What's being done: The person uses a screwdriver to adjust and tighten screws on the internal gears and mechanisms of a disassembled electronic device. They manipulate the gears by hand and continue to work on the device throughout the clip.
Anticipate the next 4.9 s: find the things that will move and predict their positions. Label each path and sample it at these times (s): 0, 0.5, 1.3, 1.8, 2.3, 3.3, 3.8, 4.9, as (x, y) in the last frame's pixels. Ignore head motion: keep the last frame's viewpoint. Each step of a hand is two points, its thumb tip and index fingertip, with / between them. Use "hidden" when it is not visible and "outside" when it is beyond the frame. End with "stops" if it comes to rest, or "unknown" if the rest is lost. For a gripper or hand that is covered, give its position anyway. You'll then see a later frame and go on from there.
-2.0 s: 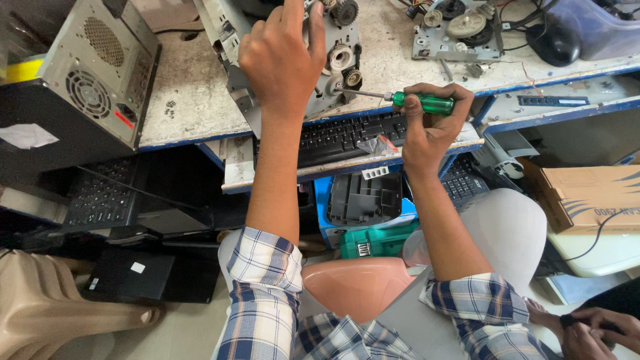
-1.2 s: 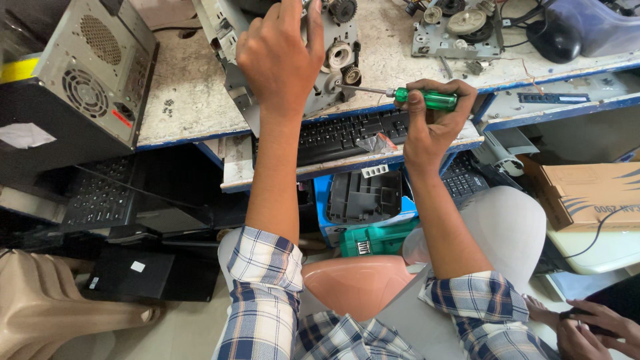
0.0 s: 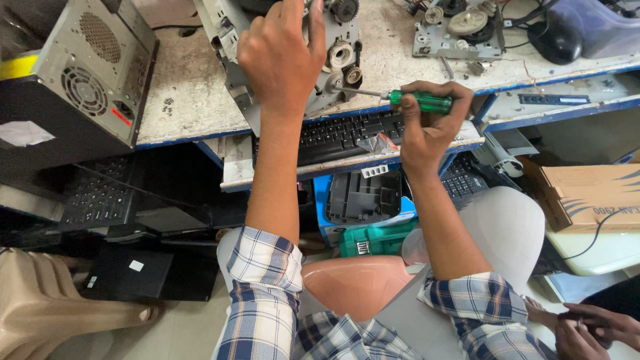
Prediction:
green-handled screwdriver: (402, 98) (405, 95) (392, 107) (383, 109) (392, 102) (399, 101) (392, 102) (403, 96)
right hand: (407, 97)/(436, 93) (406, 97)/(437, 92) (400, 106)/(422, 102) (388, 107)/(409, 101) (401, 102)/(423, 97) (410, 101)/(431, 96) (403, 102)/(425, 98) (410, 98)/(436, 92)

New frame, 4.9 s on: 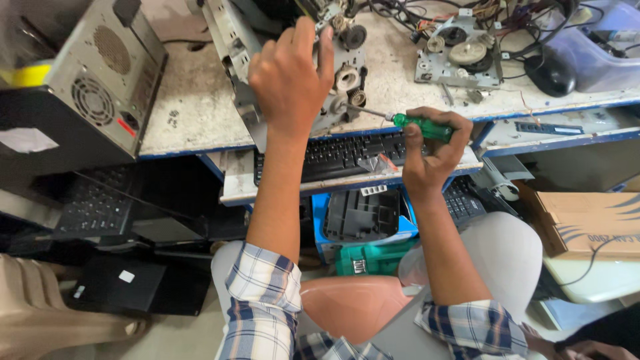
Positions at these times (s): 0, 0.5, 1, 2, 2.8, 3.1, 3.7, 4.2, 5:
right hand: (412, 124)/(437, 120) (407, 129)/(436, 122) (401, 130)/(430, 127) (399, 132)/(427, 133) (400, 134)/(430, 133) (402, 131)/(434, 132) (398, 131)/(423, 131) (395, 130)/(424, 130) (405, 126)/(428, 127)

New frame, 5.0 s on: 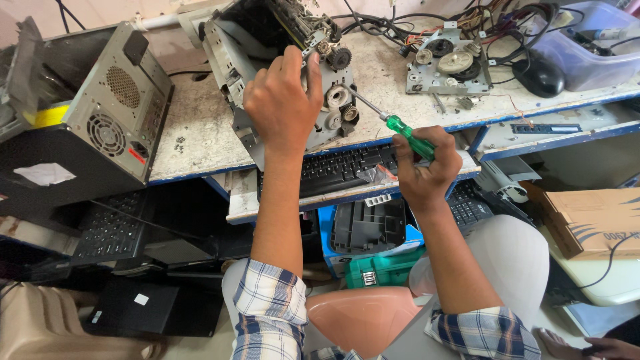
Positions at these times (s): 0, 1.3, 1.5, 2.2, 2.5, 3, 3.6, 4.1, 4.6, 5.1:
green-handled screwdriver: (398, 126) (388, 133) (377, 136) (400, 118) (395, 119) (397, 123) (389, 131) stops
right hand: (397, 136)/(418, 136) (381, 146)/(408, 142) (369, 153)/(392, 141) (400, 129)/(412, 116) (396, 132)/(409, 117) (397, 133)/(407, 125) (388, 140)/(400, 129) (385, 143)/(396, 132) stops

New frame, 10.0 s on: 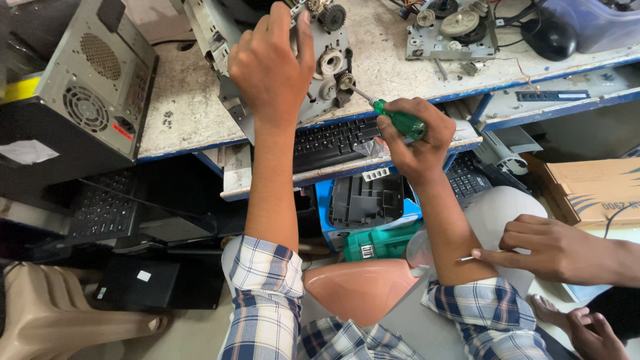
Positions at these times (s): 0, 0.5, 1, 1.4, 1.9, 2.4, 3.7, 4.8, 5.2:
green-handled screwdriver: (384, 108) (385, 112) (373, 120) (381, 114) (379, 121) (382, 118) (388, 116) stops
right hand: (383, 117)/(391, 108) (384, 117)/(391, 110) (365, 128)/(375, 118) (372, 122)/(385, 114) (372, 127)/(380, 119) (379, 123)/(388, 117) (385, 122)/(393, 115) stops

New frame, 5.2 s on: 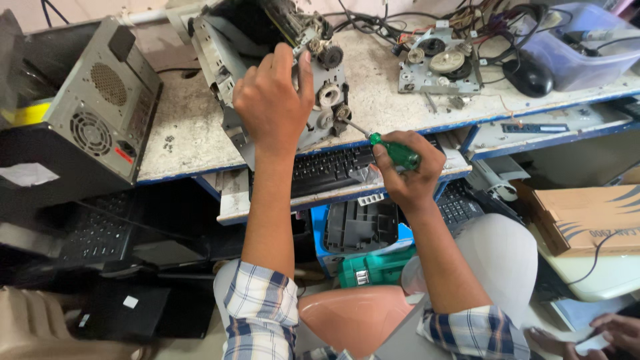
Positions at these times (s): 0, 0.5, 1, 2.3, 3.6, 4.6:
green-handled screwdriver: (380, 142) (386, 138) (385, 139) (386, 141) (408, 122) (389, 120)
right hand: (379, 148)/(386, 141) (385, 144)/(393, 138) (386, 144)/(393, 138) (387, 143)/(394, 137) (410, 124)/(432, 115) (394, 127)/(402, 121)

